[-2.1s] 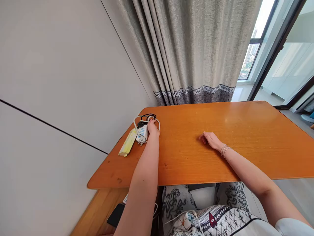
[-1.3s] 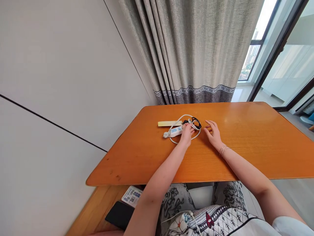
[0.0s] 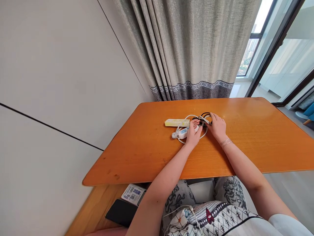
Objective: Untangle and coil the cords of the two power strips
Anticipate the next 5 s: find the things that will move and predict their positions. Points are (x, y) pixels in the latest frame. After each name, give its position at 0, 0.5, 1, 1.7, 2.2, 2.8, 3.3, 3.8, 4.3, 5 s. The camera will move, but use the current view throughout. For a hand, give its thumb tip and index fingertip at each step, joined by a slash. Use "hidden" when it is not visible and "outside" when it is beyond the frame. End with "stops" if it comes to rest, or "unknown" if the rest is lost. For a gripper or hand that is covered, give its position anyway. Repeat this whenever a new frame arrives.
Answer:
white power strip with white cord: (184, 132) (183, 134) (181, 134) (182, 133) (183, 132) (182, 131) (180, 132) (169, 130) (172, 130) (172, 129)
left hand: (201, 127)/(198, 121) (203, 131)/(201, 123) (200, 129)/(198, 124) (200, 134)/(202, 131) (204, 132)/(206, 125) (201, 128)/(201, 128) (190, 120)/(190, 118) (185, 120)/(182, 118) (194, 132)/(193, 127) (185, 130)/(192, 127)
right hand: (208, 122)/(210, 113) (209, 121)/(210, 116) (207, 124)/(205, 122) (206, 122)/(206, 123) (208, 119)/(206, 118) (205, 123)/(202, 121) (202, 142)/(198, 138) (198, 141)/(199, 135) (223, 118)/(221, 111) (227, 124)/(223, 118)

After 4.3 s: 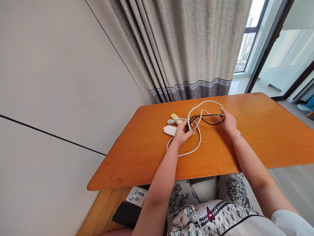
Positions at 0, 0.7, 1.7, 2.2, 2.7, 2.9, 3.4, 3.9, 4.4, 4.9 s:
yellow power strip with black cord: (177, 120) (176, 119) (175, 120) (177, 120) (169, 121) (168, 122) (170, 120) (178, 123) stops
white power strip with white cord: (171, 131) (171, 130) (172, 132) (172, 132) (186, 138) stops
left hand: (192, 132)/(191, 127) (184, 130)/(191, 127) (194, 128)/(194, 131) (189, 123)/(190, 126) (153, 117)/(159, 120) (145, 118)/(152, 121) (160, 115)/(166, 114) (176, 119)/(183, 121) (169, 116)/(176, 120) (165, 115)/(171, 120)
right hand: (221, 116)/(219, 109) (226, 121)/(222, 116) (208, 119)/(210, 115) (207, 120)/(206, 117) (215, 116)/(217, 119) (215, 116)/(218, 117) (220, 114)/(221, 113) (204, 124)/(200, 120) (203, 129)/(200, 124) (211, 117)/(211, 119)

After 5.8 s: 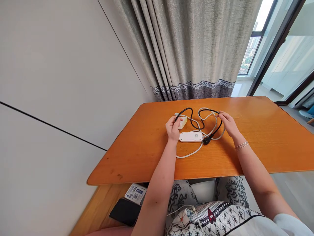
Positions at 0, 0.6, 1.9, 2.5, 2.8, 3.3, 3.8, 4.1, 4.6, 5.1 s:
white power strip with white cord: (191, 136) (191, 137) (197, 134) (202, 135) (198, 132) (196, 131) (204, 135) (202, 136) (201, 138) (189, 136)
left hand: (179, 117)/(182, 121) (183, 119)/(185, 122) (189, 121)/(189, 125) (210, 139)/(205, 133) (213, 150)/(209, 144) (204, 150)/(206, 146) (200, 137)/(204, 135) (196, 131)/(200, 128) (194, 128)/(195, 125) (207, 131)/(204, 128)
right hand: (219, 114)/(215, 117) (216, 117)/(215, 118) (227, 112)/(226, 106) (230, 112)/(228, 110) (230, 111)/(228, 110) (225, 115)/(223, 110) (224, 117)/(221, 111) (223, 118)/(220, 111) (216, 115)/(215, 114) (207, 122)/(205, 121)

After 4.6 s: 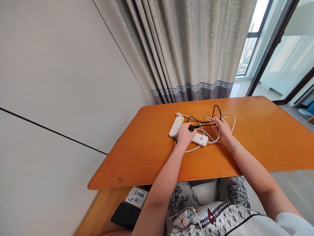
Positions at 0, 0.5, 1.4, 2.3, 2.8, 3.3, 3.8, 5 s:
yellow power strip with black cord: (177, 127) (177, 126) (177, 126) (181, 127) (185, 126) (183, 120) (184, 134) (181, 131)
white power strip with white cord: (199, 139) (190, 136) stops
left hand: (194, 129)/(194, 126) (206, 132)/(203, 129) (207, 134)/(202, 125) (179, 110)/(181, 105) (185, 103)/(184, 96) (205, 125)/(202, 128) (177, 97)/(179, 105) (158, 90)/(164, 104)
right hand: (214, 116)/(214, 115) (206, 123)/(204, 122) (229, 113)/(226, 110) (234, 110)/(235, 106) (200, 105)/(200, 103) (252, 80)/(251, 85) (215, 100)/(217, 89) (206, 122)/(211, 123)

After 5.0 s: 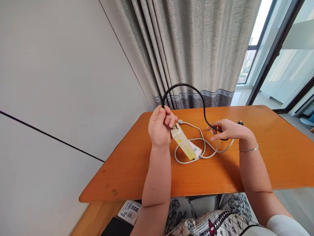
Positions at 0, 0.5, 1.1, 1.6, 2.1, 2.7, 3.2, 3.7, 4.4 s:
yellow power strip with black cord: (184, 142) (180, 143) (180, 143) (183, 147) (187, 143) (193, 138) (200, 155) (198, 155) (196, 145)
left hand: (163, 101)/(168, 114) (149, 102)/(157, 115) (149, 101)/(157, 113) (182, 113)/(185, 120) (158, 99)/(164, 109) (189, 112)/(191, 116) (203, 122)/(203, 130) (206, 122)/(204, 133) (171, 107)/(172, 118)
right hand: (208, 132)/(213, 133) (228, 112)/(227, 117) (250, 105)/(248, 98) (227, 107)/(225, 106) (206, 129)/(200, 126) (200, 131)/(196, 130) (208, 125)/(207, 109) (211, 120)/(207, 118) (213, 111)/(209, 112)

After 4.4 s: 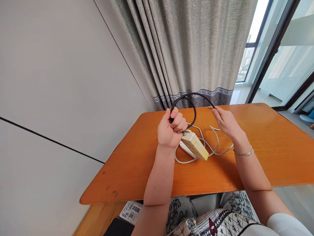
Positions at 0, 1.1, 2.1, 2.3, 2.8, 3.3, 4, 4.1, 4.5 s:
yellow power strip with black cord: (195, 145) (192, 140) (194, 154) (201, 165) (196, 157) (197, 159) (195, 148) (192, 145) (187, 137)
left hand: (168, 107)/(170, 118) (158, 107)/(174, 117) (199, 123)/(197, 138) (195, 115)/(193, 134) (194, 113)/(195, 129) (200, 115)/(197, 131) (158, 105)/(164, 121) (152, 104)/(160, 120) (143, 104)/(156, 118)
right hand: (212, 110)/(207, 112) (203, 135)/(200, 130) (205, 126)/(202, 111) (206, 121)/(201, 111) (211, 119)/(201, 112) (209, 117)/(207, 121) (199, 135)/(192, 125) (199, 141)/(191, 128) (207, 134)/(198, 121)

